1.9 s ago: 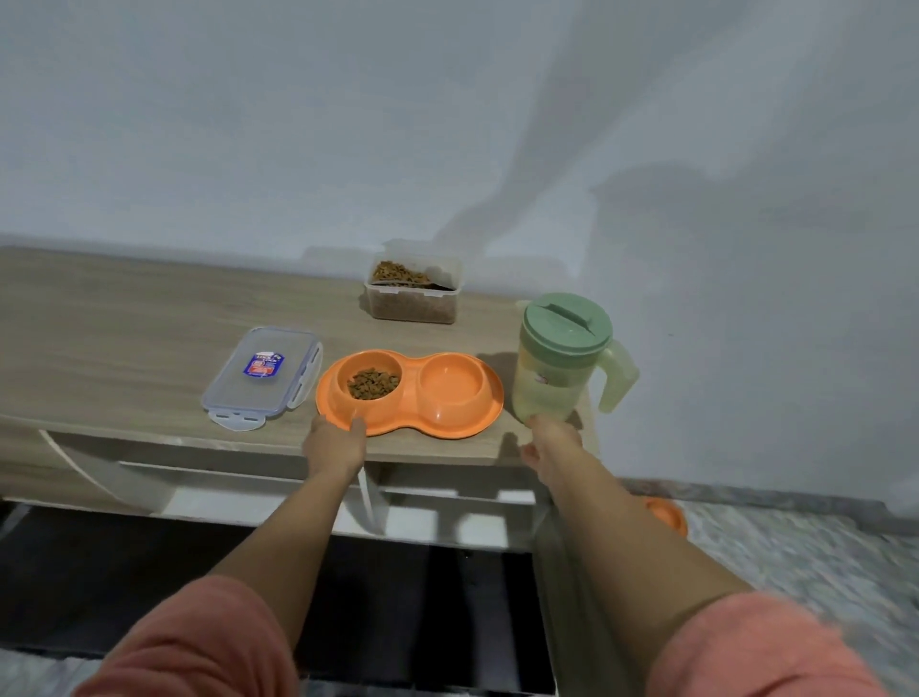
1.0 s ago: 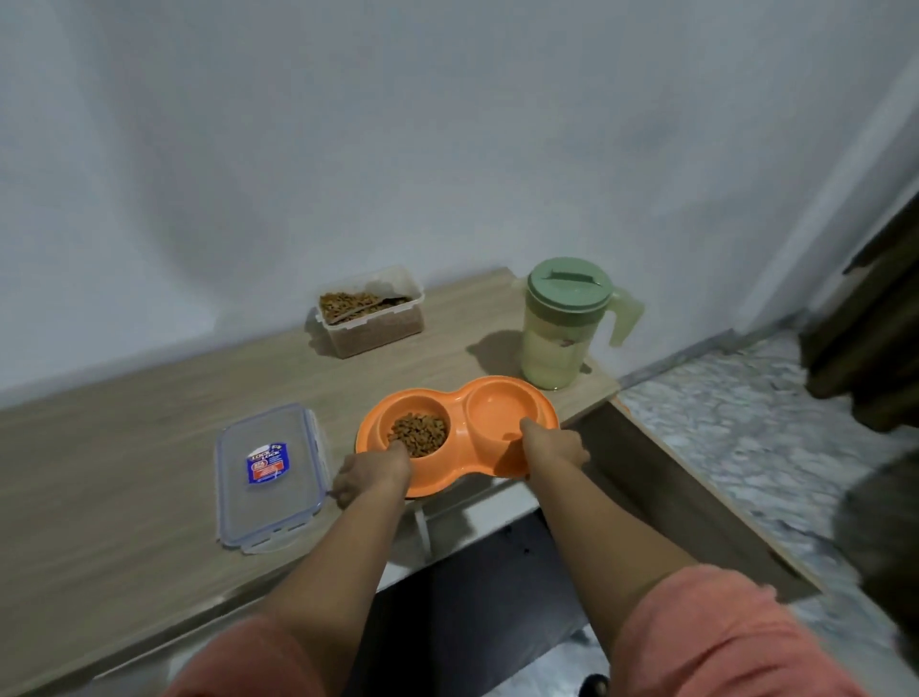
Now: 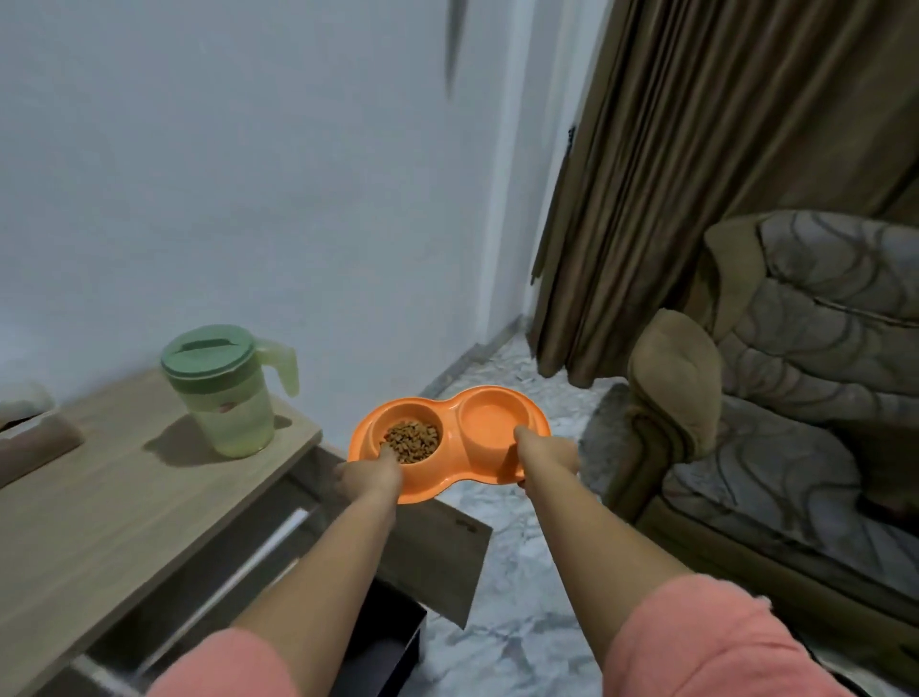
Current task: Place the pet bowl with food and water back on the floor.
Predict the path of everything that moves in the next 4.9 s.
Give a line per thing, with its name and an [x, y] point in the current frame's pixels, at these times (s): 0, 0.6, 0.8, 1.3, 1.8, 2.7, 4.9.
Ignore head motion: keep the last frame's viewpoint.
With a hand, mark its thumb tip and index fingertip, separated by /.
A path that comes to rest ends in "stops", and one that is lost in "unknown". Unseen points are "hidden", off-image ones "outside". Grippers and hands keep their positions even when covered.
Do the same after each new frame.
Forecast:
orange double pet bowl: [449, 441] [510, 409] [501, 395] [473, 354] [440, 330] [367, 415] hidden
left hand: [390, 446]/[355, 471] [458, 417]/[428, 442] [451, 400]/[420, 427] [431, 366]/[410, 385] [415, 346]/[412, 371] [356, 433]/[360, 455] unknown
right hand: [513, 428]/[537, 448] [562, 391]/[579, 411] [551, 380]/[566, 400] [517, 341]/[531, 356] [475, 313]/[481, 325] [396, 400]/[401, 406] unknown

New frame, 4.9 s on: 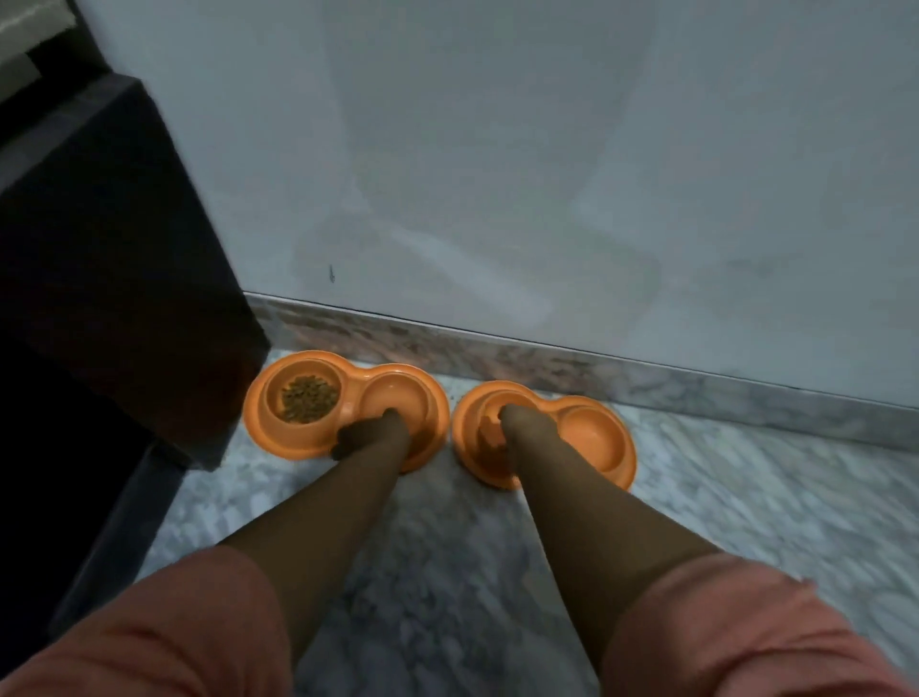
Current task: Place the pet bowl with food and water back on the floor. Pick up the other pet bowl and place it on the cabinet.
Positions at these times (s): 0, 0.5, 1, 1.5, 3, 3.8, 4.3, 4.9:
orange double pet bowl: hidden hidden [528, 447] [579, 430] hidden hidden hidden hidden

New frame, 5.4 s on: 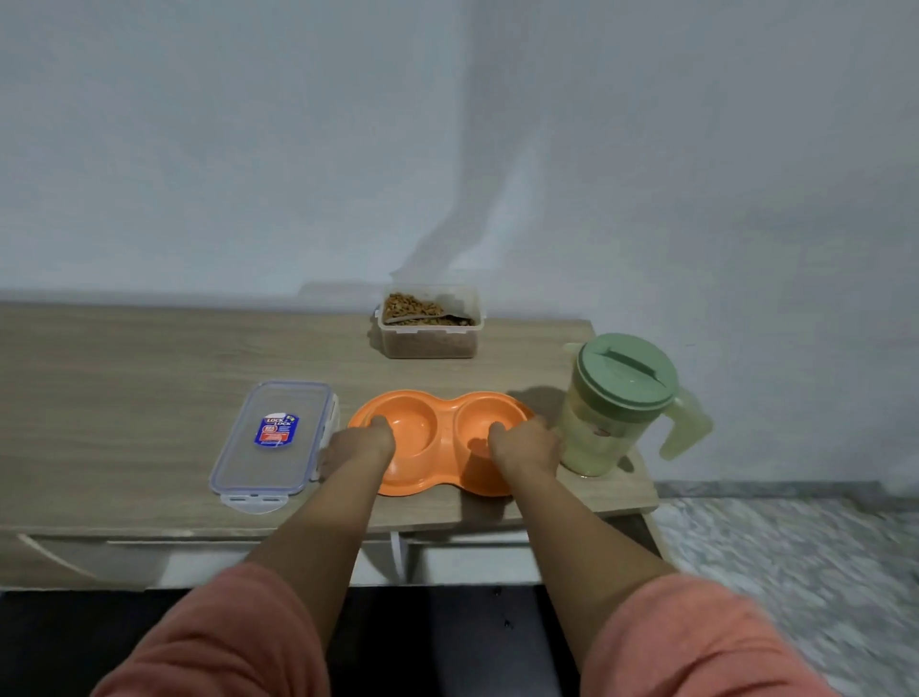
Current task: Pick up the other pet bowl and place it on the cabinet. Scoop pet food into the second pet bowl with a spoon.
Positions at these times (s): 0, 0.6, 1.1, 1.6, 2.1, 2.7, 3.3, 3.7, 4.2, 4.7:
clear plastic pet food container: [429, 322] [430, 320] [430, 326] [392, 311] [369, 384] [353, 392] [358, 398] [325, 417] [297, 445] [287, 444]
metal spoon: [432, 318] [432, 318] [432, 318] [432, 318] [378, 374] [390, 320] [420, 339] [400, 363] [391, 362] [430, 375]
left hand: [374, 421]/[352, 452] [368, 295]/[380, 324] [369, 288]/[384, 317] [335, 279]/[352, 300] [326, 377]/[314, 378] [302, 397]/[280, 399] [308, 415]/[280, 410] [278, 455]/[243, 455] [257, 488]/[217, 492] [254, 488]/[214, 497]
right hand: [503, 425]/[537, 431] [470, 321]/[483, 338] [477, 327]/[476, 341] [460, 310]/[459, 306] [395, 351]/[370, 347] [382, 307]/[378, 312] [436, 316]/[420, 340] [438, 345]/[420, 359] [440, 344]/[424, 356] [439, 351]/[434, 362]

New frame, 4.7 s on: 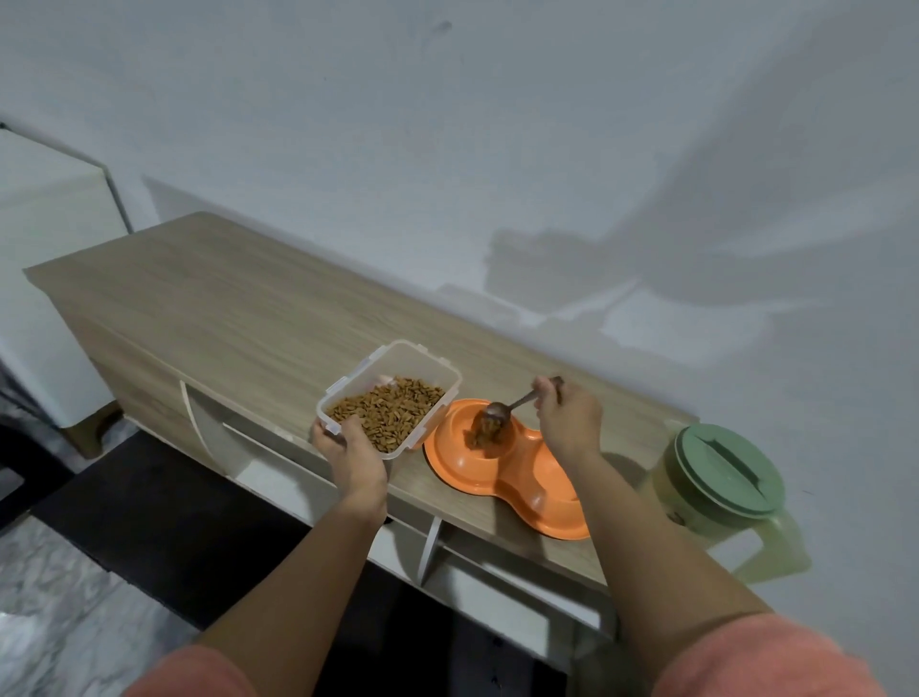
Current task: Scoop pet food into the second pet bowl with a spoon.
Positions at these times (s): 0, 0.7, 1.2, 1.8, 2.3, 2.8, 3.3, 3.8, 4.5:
clear plastic pet food container: [389, 401] [405, 397] [409, 394] [396, 399] [391, 405] [393, 403] [412, 397] [412, 396] [396, 393]
metal spoon: [520, 401] [457, 362] [467, 383] [471, 375] [536, 396] [509, 355] [454, 377] [470, 380] [531, 398]
left hand: [358, 420]/[325, 415] [369, 409]/[337, 392] [370, 404]/[338, 386] [359, 412]/[328, 400] [358, 423]/[326, 414] [359, 423]/[327, 412] [375, 409]/[338, 394] [372, 412]/[337, 398] [367, 412]/[332, 403]
right hand: [545, 375]/[535, 385] [479, 347]/[466, 354] [499, 372]/[480, 379] [525, 372]/[507, 373] [582, 387]/[561, 393] [549, 349]/[532, 350] [482, 354]/[464, 372] [513, 373]/[496, 380] [570, 377]/[550, 390]

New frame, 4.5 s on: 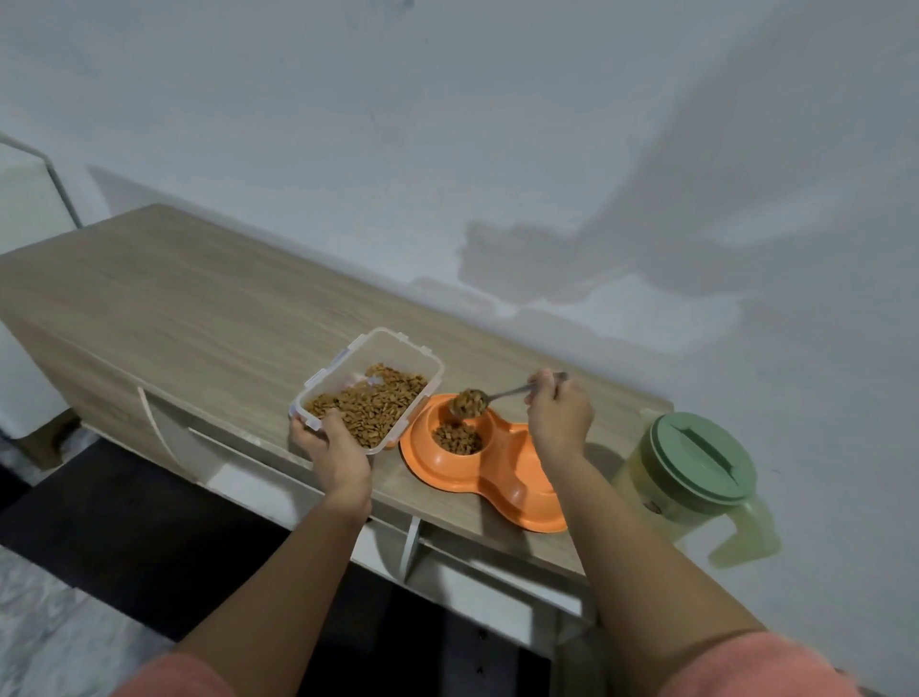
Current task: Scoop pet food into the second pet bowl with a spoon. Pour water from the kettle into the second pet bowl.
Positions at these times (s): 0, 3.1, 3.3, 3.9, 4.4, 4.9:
clear plastic pet food container: [368, 392] [508, 339] stops
metal spoon: [507, 392] [505, 334] stops
green lidded water pitcher: [684, 477] [684, 477] [684, 477] [684, 477] [684, 477] [673, 493]
right hand: [546, 370]/[525, 383] [552, 355]/[546, 368] [553, 353]/[549, 370] [599, 338]/[614, 339] [677, 435]/[683, 419] [757, 480]/[736, 510]

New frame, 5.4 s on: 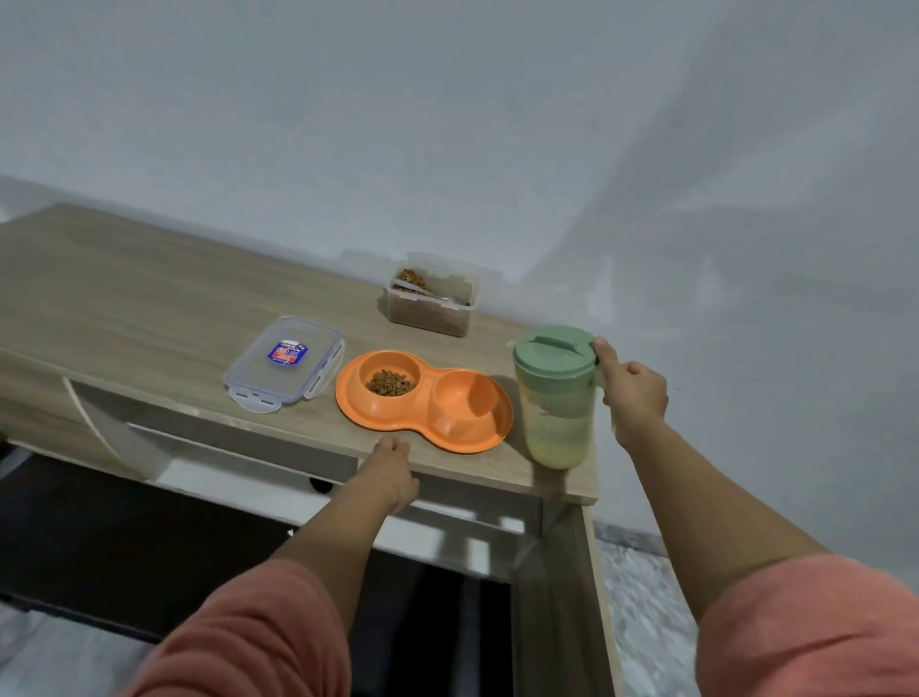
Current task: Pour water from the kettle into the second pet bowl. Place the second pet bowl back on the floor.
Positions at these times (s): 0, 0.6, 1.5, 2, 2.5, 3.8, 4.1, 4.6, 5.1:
orange double pet bowl: [424, 400] [424, 400] [424, 400] [424, 400] [424, 400] [424, 400] [426, 401] [430, 413] [455, 480]
green lidded water pitcher: [556, 397] [551, 406] [554, 404] [548, 404] [550, 403] [580, 404] stops
left hand: [413, 475]/[399, 439] [409, 480]/[401, 440] [403, 482]/[401, 440] [401, 486]/[401, 443] [400, 485]/[401, 441] [380, 400]/[345, 406] [374, 381]/[351, 402] [383, 379]/[355, 390] [408, 429]/[383, 438]
right hand: [599, 337]/[616, 383] [550, 334]/[577, 360] [550, 334]/[576, 357] [539, 333]/[568, 358] [542, 331]/[570, 359] [594, 457]/[585, 462] [504, 424]/[509, 460] [465, 426]/[493, 476] [480, 516]/[494, 578]

